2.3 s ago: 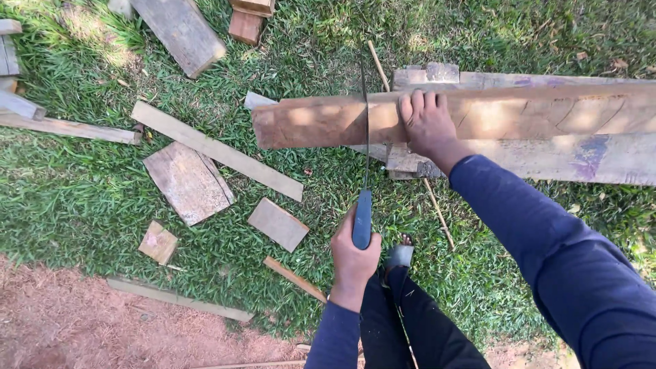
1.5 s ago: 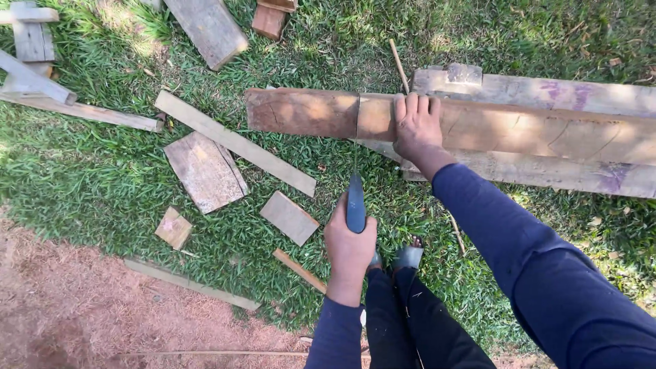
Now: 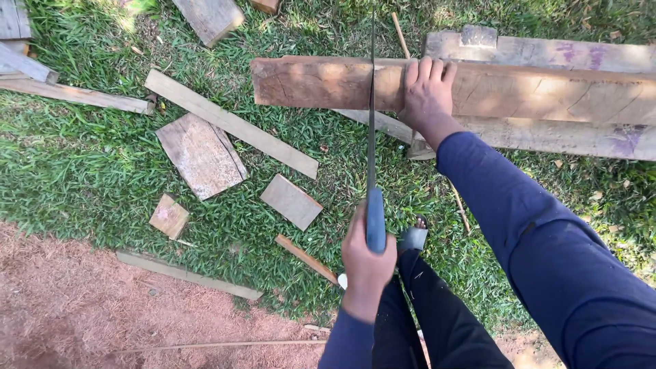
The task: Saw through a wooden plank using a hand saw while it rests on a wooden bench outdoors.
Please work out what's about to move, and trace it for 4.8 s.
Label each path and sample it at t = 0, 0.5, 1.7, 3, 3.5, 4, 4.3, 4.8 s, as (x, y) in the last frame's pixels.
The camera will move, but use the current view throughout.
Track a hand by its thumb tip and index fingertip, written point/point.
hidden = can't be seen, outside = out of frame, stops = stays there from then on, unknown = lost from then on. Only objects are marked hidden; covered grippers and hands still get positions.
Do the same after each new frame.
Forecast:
hand saw with dark blue handle: (372, 164) (369, 173) (373, 164) (366, 190) (395, 188) (407, 186) (407, 188) (403, 223)
thick reddish-brown wooden plank: (454, 89) (452, 81) (455, 86) (465, 106) (470, 103) (494, 107) (491, 103) (483, 96)
left hand: (384, 233)/(365, 200) (382, 236)/(363, 205) (390, 225)/(370, 191) (373, 263)/(359, 224) (406, 255)/(385, 215) (420, 252)/(401, 214) (420, 249)/(403, 216) (414, 303)/(392, 261)
right hand: (406, 99)/(419, 62) (408, 103)/(417, 55) (402, 106)/(416, 52) (401, 129)/(419, 69) (433, 126)/(446, 68) (430, 126)/(451, 67) (423, 126)/(446, 67) (425, 119)/(446, 65)

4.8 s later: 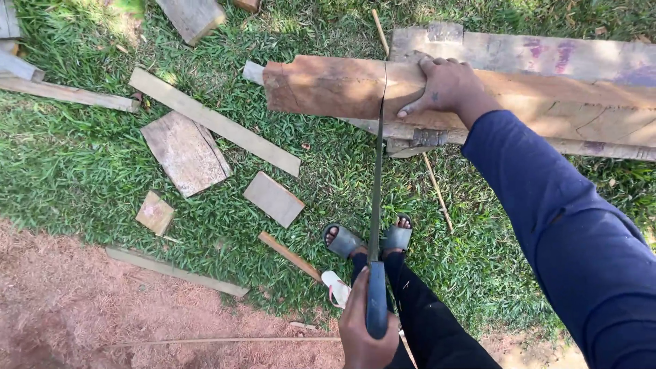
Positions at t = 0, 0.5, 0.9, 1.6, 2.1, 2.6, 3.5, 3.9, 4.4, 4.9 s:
hand saw with dark blue handle: (376, 225) (384, 124) (375, 189) (372, 199) (376, 158) (385, 120) (374, 210) (381, 138) (382, 141) (376, 194)
left hand: (385, 305)/(365, 263) (391, 191)/(375, 163) (382, 254)/(364, 221) (376, 275)/(360, 239) (382, 232)/(366, 197) (388, 177)/(373, 149) (392, 277)/(382, 265) (394, 201)/(384, 204) (396, 203)/(386, 206) (392, 265)/(381, 254)

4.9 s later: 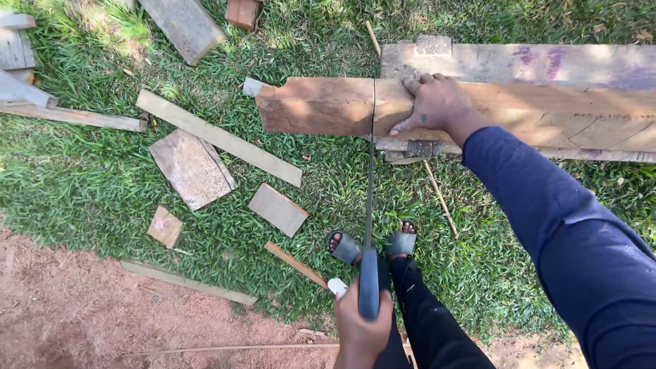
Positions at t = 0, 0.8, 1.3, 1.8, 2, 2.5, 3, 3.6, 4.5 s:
hand saw with dark blue handle: (369, 215) (373, 166) (369, 226) (372, 172) (370, 227) (372, 204) (373, 136) (371, 146) (375, 190)
left hand: (387, 285)/(376, 274) (388, 224)/(377, 229) (385, 299)/(374, 279) (388, 237)/(379, 235) (385, 289)/(373, 269) (389, 270)/(378, 266) (384, 195)/(376, 199) (387, 202)/(376, 206) (393, 252)/(382, 247)

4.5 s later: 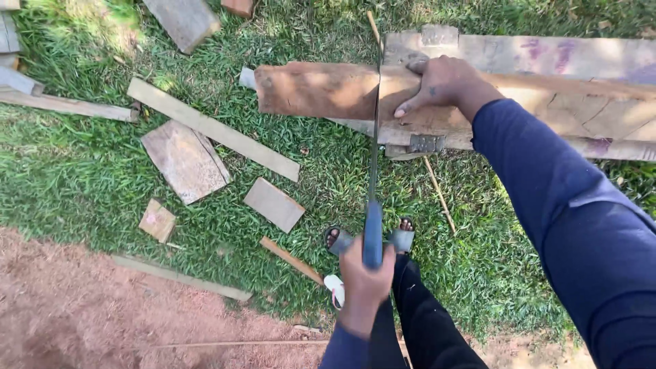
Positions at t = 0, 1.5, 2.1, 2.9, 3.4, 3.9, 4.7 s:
hand saw with dark blue handle: (373, 179) (371, 208) (370, 214) (365, 206) (370, 171) (337, 225) (375, 199)
thick reddish-brown wooden plank: (456, 99) (460, 98) (475, 99) (460, 98) (458, 100) (461, 127) (462, 125)
left hand: (389, 242)/(379, 237) (386, 272)/(378, 264) (382, 279)/(373, 262) (378, 271)/(370, 263) (384, 239)/(370, 243) (356, 298)/(346, 290) (387, 282)/(376, 279)
right hand: (402, 119)/(414, 66) (402, 118)/(415, 65) (403, 120)/(417, 66) (400, 118)/(412, 63) (398, 132)/(413, 68) (396, 157)/(413, 93) (393, 96)/(406, 94)

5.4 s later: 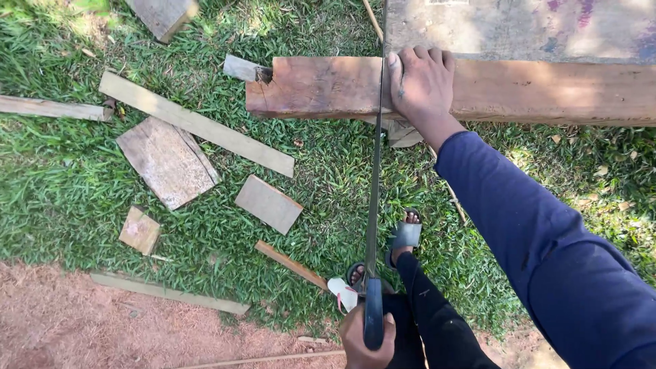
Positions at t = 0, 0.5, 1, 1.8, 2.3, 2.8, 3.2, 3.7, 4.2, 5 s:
hand saw with dark blue handle: (374, 220) (375, 147) (375, 125) (379, 122) (373, 189) (381, 127) (372, 144) (367, 152) (416, 103) (384, 110)
thick reddish-brown wooden plank: (452, 90) (444, 86) (447, 88) (461, 95) (456, 89) (470, 89) (471, 103) (459, 114) (441, 122) (458, 118)
left hand: (388, 313)/(380, 309) (388, 214)/(379, 214) (391, 195)/(383, 196) (393, 178)/(385, 181) (389, 267)/(380, 256) (393, 191)/(385, 189) (392, 208)/(380, 210) (381, 212)/(364, 198) (381, 210)/(368, 191) (385, 215)/(373, 206)
right hand: (393, 57)/(401, 60) (392, 52)/(400, 57) (391, 53)/(398, 56) (394, 57)/(400, 61) (397, 54)/(403, 58) (395, 61)/(403, 60) (418, 141)/(435, 73) (418, 153)/(433, 106) (421, 151)/(446, 119) (417, 150)/(438, 110)

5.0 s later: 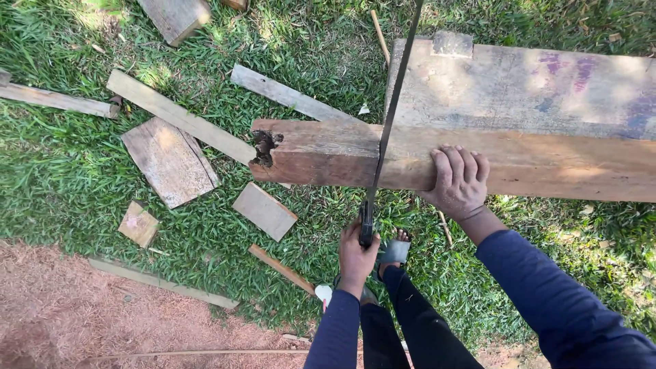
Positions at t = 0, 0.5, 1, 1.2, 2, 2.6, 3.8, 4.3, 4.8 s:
hand saw with dark blue handle: (385, 138) (363, 193) (370, 198) (374, 194) (376, 192) (375, 190) (393, 187) (399, 169) (389, 178)
thick reddish-brown wooden plank: (454, 160) (455, 162) (456, 149) (457, 144) (461, 135) (462, 121) (451, 112) (447, 105) (443, 98)
left hand: (378, 239)/(367, 228) (375, 316)/(366, 317) (378, 311)/(371, 313) (379, 308)/(370, 313) (387, 296)/(377, 304) (389, 253)/(379, 260) (426, 235)/(403, 244) (438, 210)/(413, 215) (423, 226)/(398, 233)
right hand: (413, 183)/(436, 152) (414, 182)/(431, 157) (416, 178)/(437, 123) (417, 172)/(437, 109) (426, 160)/(430, 98) (427, 148)/(421, 77) (404, 136)/(420, 70) unknown

